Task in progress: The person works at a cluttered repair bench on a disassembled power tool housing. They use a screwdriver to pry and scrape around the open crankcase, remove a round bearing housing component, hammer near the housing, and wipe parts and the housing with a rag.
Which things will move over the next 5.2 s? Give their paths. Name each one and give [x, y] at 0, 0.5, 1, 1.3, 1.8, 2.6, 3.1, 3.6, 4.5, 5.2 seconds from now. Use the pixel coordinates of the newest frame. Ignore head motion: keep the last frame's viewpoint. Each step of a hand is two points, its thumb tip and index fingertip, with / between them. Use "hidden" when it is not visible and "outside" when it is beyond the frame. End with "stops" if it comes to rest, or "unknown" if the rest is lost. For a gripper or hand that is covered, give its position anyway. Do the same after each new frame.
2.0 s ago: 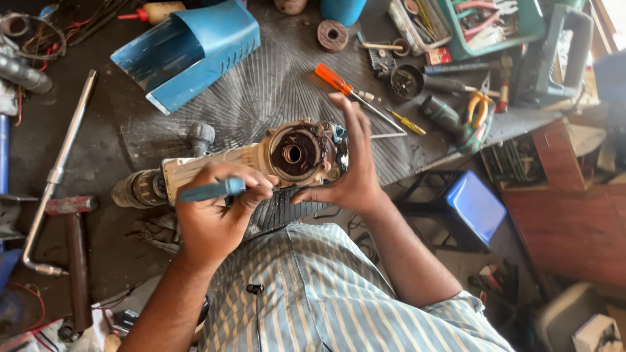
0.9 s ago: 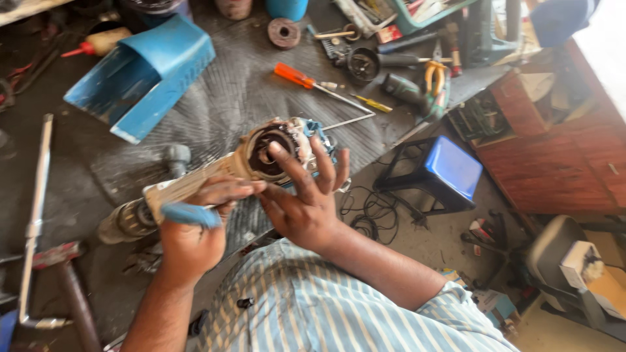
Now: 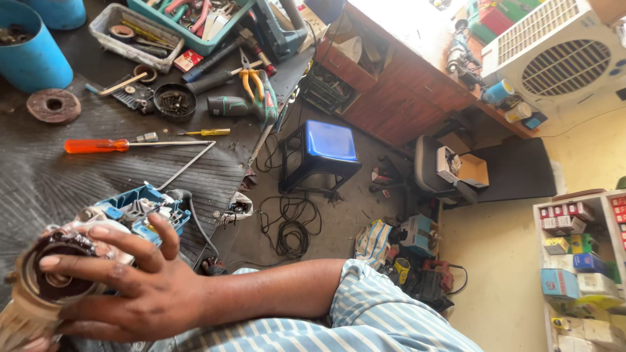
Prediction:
rotary hammer body with open crankcase: [44, 284] [17, 306] [15, 313] [13, 315] [12, 315] [11, 313] [11, 313] [11, 313] [9, 316] [15, 318]
right hand: [67, 331]/[65, 313] [66, 317]/[86, 298] [73, 325]/[58, 301] [69, 316]/[81, 295] [79, 317]/[68, 302] [96, 330]/[88, 326] [165, 101]/[160, 91] [127, 170]/[128, 128] [109, 293]/[24, 224] [119, 288]/[37, 224]

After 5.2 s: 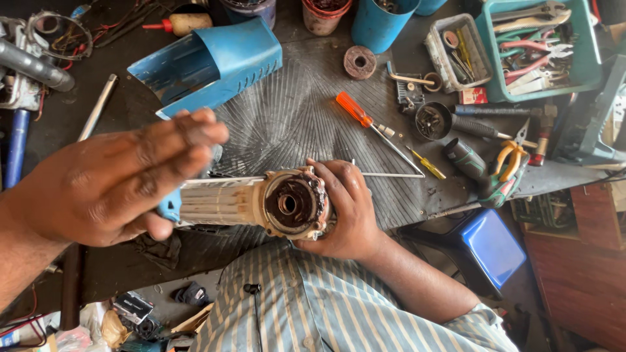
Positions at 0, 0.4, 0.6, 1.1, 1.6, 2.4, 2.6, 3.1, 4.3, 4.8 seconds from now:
blue T-handle hex key: [176, 196] [192, 199] [194, 205] [205, 197] [167, 168] [206, 156] [213, 152] [217, 157] [190, 154] [181, 148]
rotary hammer body with open crankcase: [256, 203] [257, 204] [255, 207] [255, 204] [253, 201] [256, 197] [256, 196] [246, 211] [251, 213] [253, 204]
left hand: [175, 239]/[208, 156] [212, 226]/[192, 182] [213, 219]/[193, 190] [202, 197]/[196, 179] [144, 126]/[188, 152] [247, 158]/[253, 157] [259, 157]/[258, 158] [280, 152]/[280, 153] [269, 170]/[266, 145] [237, 161]/[251, 154]
right hand: [298, 233]/[312, 161] [293, 234]/[310, 162] [290, 236]/[311, 166] [292, 237]/[310, 168] [291, 226]/[309, 160] [299, 219]/[326, 152] [299, 219]/[328, 150] [210, 222]/[214, 169] [192, 153]/[175, 140] [302, 154]/[316, 105]

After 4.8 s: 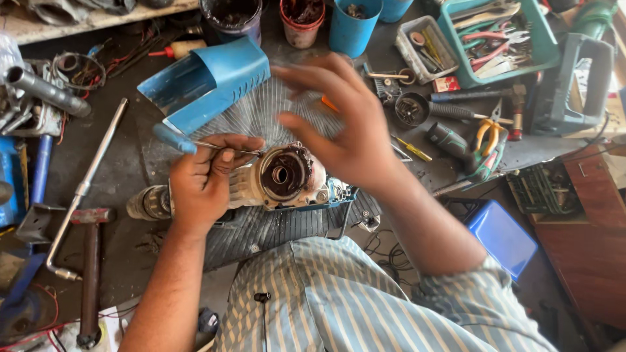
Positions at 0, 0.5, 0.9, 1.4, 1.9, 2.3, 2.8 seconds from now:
blue T-handle hex key: [181, 140] [180, 155] [170, 154] [172, 148] [181, 150] [185, 141] [168, 170]
left hand: [231, 148]/[243, 142] [240, 155]/[233, 153] [219, 154]/[233, 148] [198, 198]/[190, 101] [166, 165]/[172, 140] [201, 136]/[203, 122] [170, 152]/[180, 138]
right hand: [283, 123]/[288, 77] [302, 228]/[318, 143] [288, 216]/[306, 148] stops

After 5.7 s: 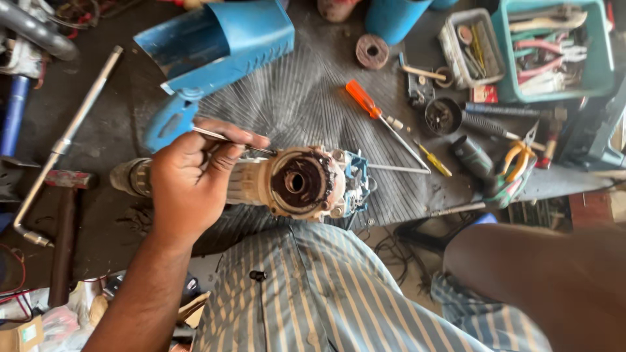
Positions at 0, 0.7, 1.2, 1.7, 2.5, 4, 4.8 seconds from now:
blue T-handle hex key: [178, 122] [210, 119] [241, 133] [243, 111] [233, 113] [191, 118] [194, 123]
left hand: [243, 141]/[247, 140] [270, 147]/[263, 129] [284, 158]/[277, 135] [284, 141]/[284, 130] [284, 139]/[289, 129] [263, 140]/[251, 107] [265, 146]/[261, 139]
right hand: [593, 215]/outside [187, 154]/[154, 127] [237, 111]/[230, 72] [234, 129]/[252, 119] [231, 140]/[243, 118] [213, 156]/[229, 128] [196, 154]/[200, 81]

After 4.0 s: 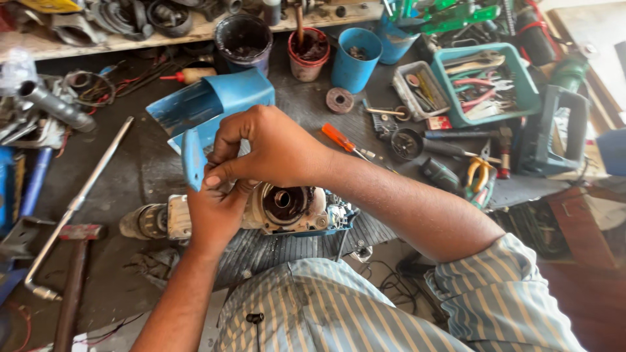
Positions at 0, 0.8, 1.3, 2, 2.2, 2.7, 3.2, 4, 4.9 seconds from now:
blue T-handle hex key: [195, 159] [197, 162] [191, 173] [194, 156] [185, 170] [199, 145] [298, 164] [396, 110] [427, 142]
left hand: [254, 174]/[242, 149] [256, 178]/[252, 174] [261, 178]/[237, 146] [248, 182]/[248, 175] [247, 182]/[243, 173] [263, 191]/[258, 178] [268, 163]/[272, 148] [242, 182]/[240, 168] [258, 185]/[261, 176]
right hand: [214, 184]/[225, 163] [201, 182]/[203, 127] [188, 151]/[186, 115] [198, 139]/[182, 118] [212, 166]/[187, 135] [216, 161]/[219, 153] [284, 169]/[275, 143] [389, 120]/[399, 117] [426, 159]/[434, 131]

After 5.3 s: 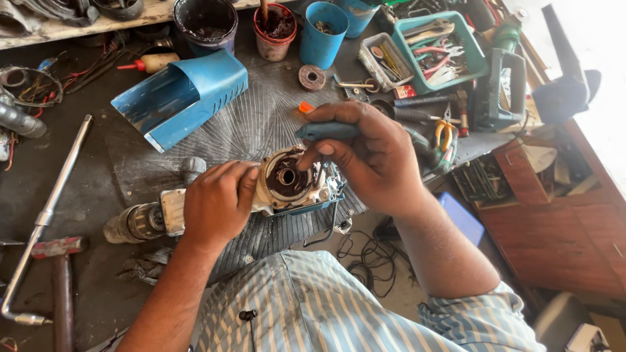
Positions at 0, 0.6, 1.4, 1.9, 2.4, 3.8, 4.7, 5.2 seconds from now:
blue T-handle hex key: [328, 132] [312, 148] [314, 155] [305, 166] [296, 177] [244, 195] [240, 197] [237, 188]
rotary hammer body with open crankcase: [245, 194] [245, 193] [238, 201] [236, 197] [238, 199] [254, 191] [243, 192] [232, 183]
left hand: [256, 168]/[255, 166] [265, 173]/[258, 169] [279, 224]/[257, 163] [271, 209]/[248, 170] [269, 213]/[248, 168] [282, 194]/[283, 166] [281, 187]/[271, 181] [278, 182]/[278, 172]
right hand: [321, 144]/[314, 116] [299, 159]/[293, 137] [253, 190]/[274, 170] [255, 190]/[278, 196] [312, 162]/[282, 162] [299, 204]/[308, 187] [294, 197]/[298, 181] [285, 182]/[291, 177]

